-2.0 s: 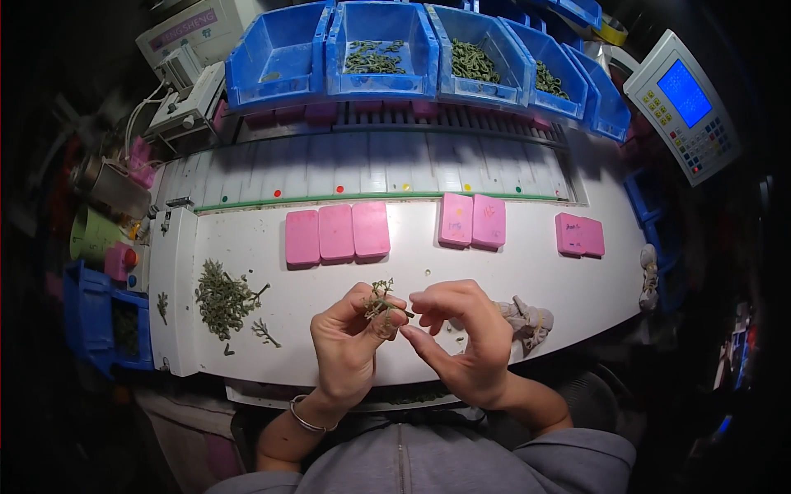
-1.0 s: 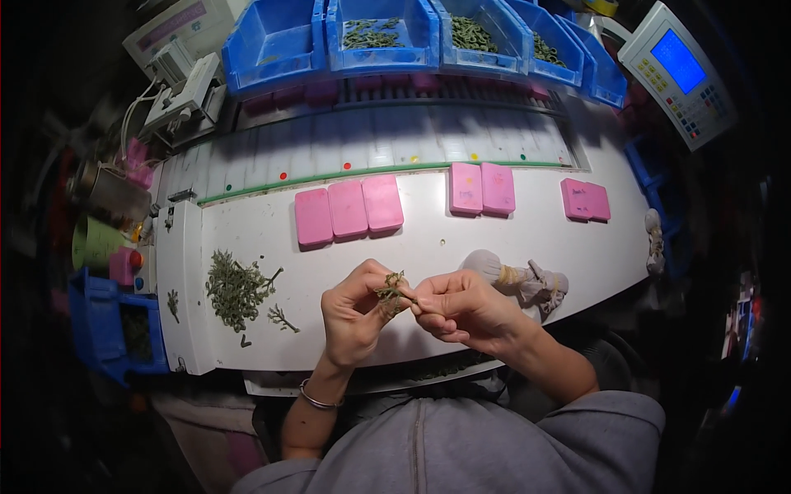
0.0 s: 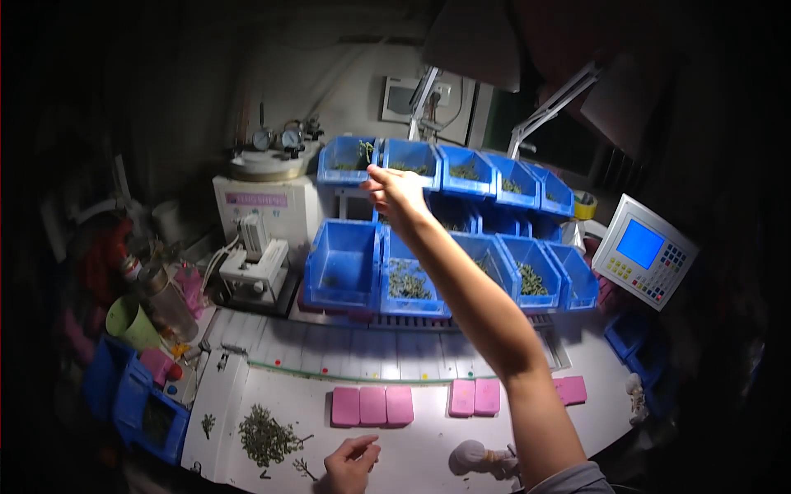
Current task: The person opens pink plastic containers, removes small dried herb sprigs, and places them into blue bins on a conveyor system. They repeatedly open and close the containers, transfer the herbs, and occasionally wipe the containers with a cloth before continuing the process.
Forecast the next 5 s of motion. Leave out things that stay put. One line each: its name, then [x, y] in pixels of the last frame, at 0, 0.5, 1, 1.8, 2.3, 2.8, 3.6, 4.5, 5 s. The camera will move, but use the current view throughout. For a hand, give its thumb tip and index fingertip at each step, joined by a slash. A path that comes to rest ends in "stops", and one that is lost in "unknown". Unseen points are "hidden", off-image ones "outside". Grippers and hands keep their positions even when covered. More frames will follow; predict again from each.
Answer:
bunch of clear plastic bags: hidden hidden hidden [680, 345] [680, 345] [678, 350] [688, 333] [659, 393] [603, 376]
left hand: [374, 445]/[374, 436] [372, 460]/[368, 456] [419, 479]/[419, 476] [404, 484]/[393, 472] [430, 472]/[415, 456] [440, 466]/[429, 453] [442, 471]/[436, 460] [550, 442]/[553, 412] [551, 394]/[561, 385]
right hand: [368, 173]/[371, 187] [493, 392]/[489, 391] [583, 433]/[581, 434] [660, 353]/[663, 341] [665, 348]/[668, 344] [677, 347]/[681, 346] [710, 303]/[714, 301] [662, 378]/[661, 374] [617, 351]/[625, 344]

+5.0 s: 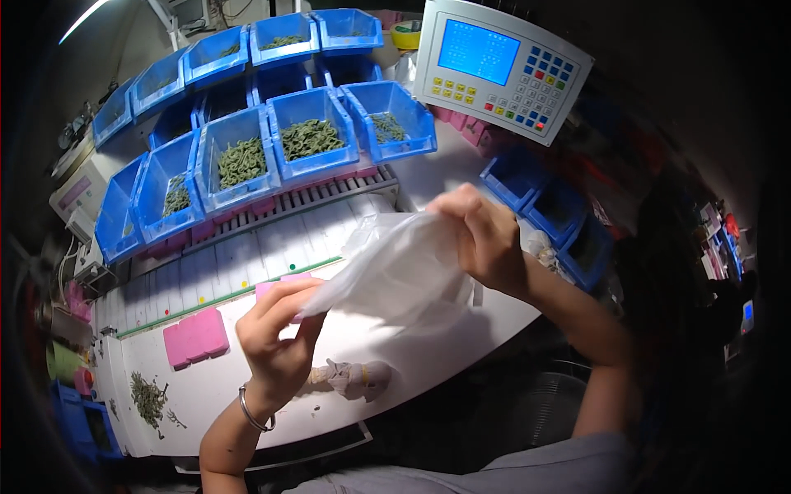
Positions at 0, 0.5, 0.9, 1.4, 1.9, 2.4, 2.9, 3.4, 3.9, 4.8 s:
single clear plastic bag: hidden hidden [375, 307] [370, 293] [339, 290] [300, 256] [215, 323] [181, 412] [178, 436] [201, 439]
bunch of clear plastic bags: [398, 269] [395, 309] [402, 332] [390, 342] [415, 342] [438, 288] [482, 200] [467, 235] stops
left hand: [321, 304]/[326, 290] [400, 372]/[401, 361] [363, 335]/[353, 321] [371, 304]/[368, 284] [290, 272]/[294, 276] [223, 245]/[234, 241] [198, 320]/[166, 285] [175, 420]/[157, 401] [188, 461]/[162, 436] [188, 404]/[168, 364]
right hand: [443, 217]/[440, 205] [475, 297]/[464, 290] [453, 326]/[474, 290] [411, 331]/[410, 302] [431, 287]/[429, 291] [460, 237]/[469, 241] [472, 245]/[472, 223] [222, 375]/[220, 389] [196, 419]/[192, 417] [250, 427]/[221, 425]

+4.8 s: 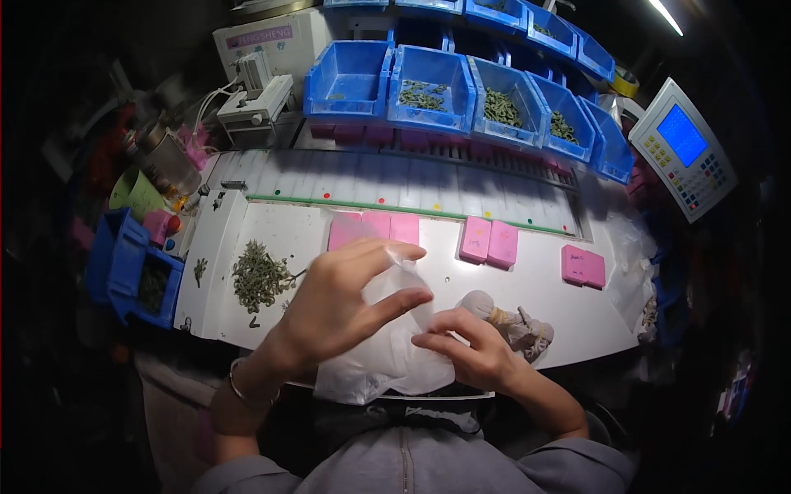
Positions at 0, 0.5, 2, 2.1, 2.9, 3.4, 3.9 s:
single clear plastic bag: [386, 346] [430, 287] [411, 256] [390, 258] [394, 278] [395, 267] [415, 278]
left hand: [420, 299]/[413, 248] [416, 302]/[412, 261] [394, 275]/[389, 265] [394, 279]/[387, 262] [401, 283]/[397, 279] [417, 297]/[411, 283] [343, 258]/[338, 256]
right hand: [439, 346]/[419, 335] [468, 319]/[456, 284] [412, 310]/[414, 303] [408, 301]/[415, 292] [422, 282]/[422, 285] [417, 290]/[418, 284] [494, 261]/[485, 268]

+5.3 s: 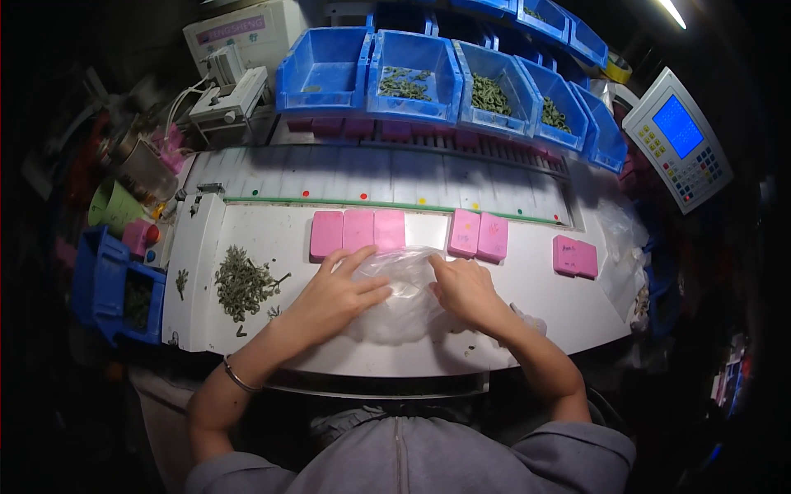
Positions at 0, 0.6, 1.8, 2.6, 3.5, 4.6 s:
single clear plastic bag: [395, 299] [374, 296] [371, 294] [352, 290] stops
blue bin of branched sprigs: outside outside outside outside outside [591, 253]
left hand: [352, 298]/[384, 288] [333, 301]/[329, 268] [347, 289]/[341, 279] [330, 326]/[324, 325] [435, 329]/[441, 308] [459, 312]/[445, 267]
right hand: [439, 282]/[441, 272] [431, 301]/[418, 264] [405, 234]/[403, 217] outside outside [622, 306]/[613, 292]

